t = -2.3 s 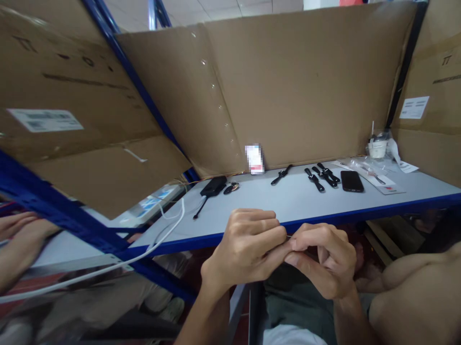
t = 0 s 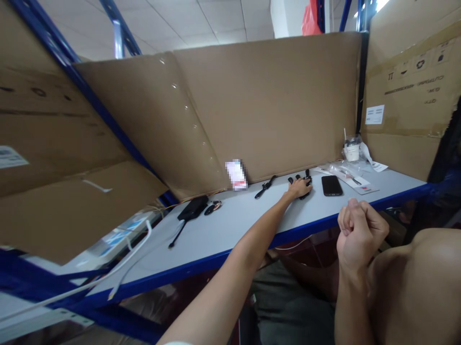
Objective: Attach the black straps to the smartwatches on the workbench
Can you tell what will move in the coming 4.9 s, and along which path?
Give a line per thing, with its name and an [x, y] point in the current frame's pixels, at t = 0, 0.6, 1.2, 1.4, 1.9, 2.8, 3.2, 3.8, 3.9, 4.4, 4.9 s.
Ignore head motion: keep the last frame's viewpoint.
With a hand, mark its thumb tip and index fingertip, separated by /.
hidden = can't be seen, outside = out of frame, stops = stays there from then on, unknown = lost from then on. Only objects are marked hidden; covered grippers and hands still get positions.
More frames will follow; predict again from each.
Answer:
black smartwatch with strap: [308, 178] [303, 180] [293, 179] [294, 178] [299, 182] [296, 189] [279, 207] [284, 211] stops
black smartwatch with strap: [300, 180] [293, 181] [283, 181] [285, 181] stops
black smartwatch with strap: [295, 185] [284, 183] [275, 184] stops
left hand: [311, 186]/[309, 180] [291, 187]/[300, 182] [285, 185]/[284, 180] [284, 186]/[282, 180] [282, 188]/[286, 182] [289, 202]/[292, 196] [274, 211]/[279, 200] [286, 217]/[288, 209] stops
right hand: [350, 198]/[356, 231] [350, 197]/[353, 229] [347, 197]/[351, 228] [345, 197]/[350, 228] [339, 195]/[345, 225] [339, 195]/[345, 224] [314, 194]/[322, 218] [289, 210]/[292, 210] stops

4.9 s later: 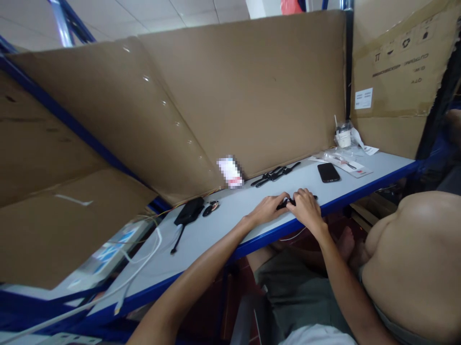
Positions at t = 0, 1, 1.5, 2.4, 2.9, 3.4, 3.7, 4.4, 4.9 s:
right hand: [290, 201]/[292, 200] [292, 199]/[292, 200] [299, 195]/[295, 190] [293, 199]/[293, 201] [292, 200]/[290, 196] [294, 199]/[290, 194] [293, 200]/[286, 186] [293, 202]/[284, 199] [293, 201]/[287, 197]

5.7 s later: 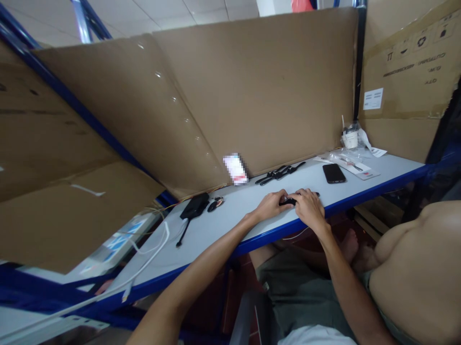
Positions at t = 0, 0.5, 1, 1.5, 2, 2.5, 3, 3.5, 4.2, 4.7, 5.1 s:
black smartwatch with strap: [290, 199] [291, 200] [291, 200] [291, 200] [291, 200] [291, 200] [290, 199] [290, 197] [278, 186] [272, 190] [252, 195]
left hand: [293, 206]/[288, 201] [293, 205]/[288, 201] [293, 206]/[288, 201] [293, 206]/[287, 201] [293, 205]/[288, 201] [293, 206]/[289, 199] [292, 205]/[293, 194] [290, 202]/[286, 189] [276, 193]/[277, 189] [273, 190]/[270, 193] [252, 188]/[247, 192]
right hand: [296, 202]/[288, 198] [298, 199]/[293, 198] [297, 200]/[290, 200] [297, 202]/[288, 196] [298, 200]/[289, 200] [297, 199]/[290, 197] [295, 200]/[293, 190] [297, 198]/[300, 185] [296, 198]/[295, 194] stops

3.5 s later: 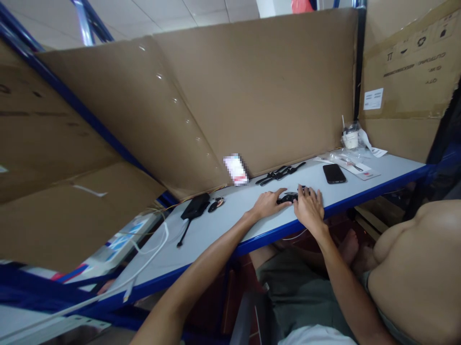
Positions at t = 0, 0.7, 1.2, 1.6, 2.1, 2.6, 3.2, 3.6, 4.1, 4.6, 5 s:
black smartwatch with strap: [290, 197] [278, 186] [272, 190] [252, 195] [239, 196] stops
black smartwatch with strap: [290, 171] [290, 171] [290, 171] [290, 171] [290, 171] [290, 171] [290, 173] [275, 191] [274, 193] [287, 200] [290, 202]
left hand: [290, 202]/[285, 189] [276, 194]/[277, 189] [272, 190]/[270, 193] [252, 189]/[247, 192] [257, 187]/[256, 185] [294, 189]/[293, 180] [292, 185]/[290, 186] [279, 196]/[278, 186] [278, 197]/[279, 189] [292, 205]/[289, 200] [292, 207]/[287, 204]
right hand: [297, 199]/[300, 185] [295, 198]/[295, 194] [294, 201]/[294, 194] [294, 201]/[294, 197] [294, 200]/[293, 197] [294, 200]/[294, 195] [294, 200]/[293, 197] [295, 199]/[294, 197] [298, 197]/[295, 193] [295, 197]/[296, 198] [297, 197]/[299, 200]

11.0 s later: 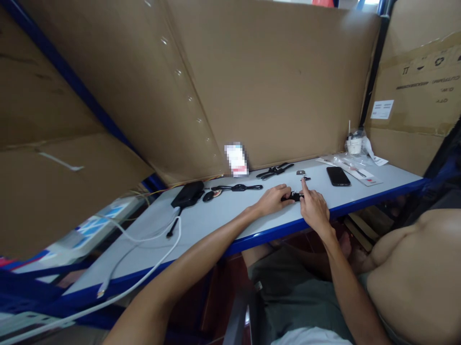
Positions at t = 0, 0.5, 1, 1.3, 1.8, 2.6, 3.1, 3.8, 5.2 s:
black smartwatch with strap: [240, 188] [240, 188] [240, 188] [240, 188] [240, 188] [240, 188] [240, 188] [250, 184] [274, 171]
black smartwatch with strap: [295, 196] [294, 195] [293, 196] [294, 195] [294, 195] [294, 197] [289, 198] [263, 188] [284, 176]
left hand: [293, 201]/[287, 200] [293, 200]/[288, 200] [294, 200]/[296, 190] [293, 201]/[293, 186] [292, 200]/[292, 188] [294, 204]/[296, 191] [290, 202]/[286, 199] [241, 189]/[246, 187] [300, 185]/[299, 175]
right hand: [302, 198]/[296, 186] [301, 200]/[294, 191] [301, 199]/[296, 195] [302, 200]/[297, 188] [295, 199]/[299, 186] [293, 201]/[293, 195] [295, 196]/[301, 187] [298, 194]/[299, 191] [297, 198]/[297, 192]

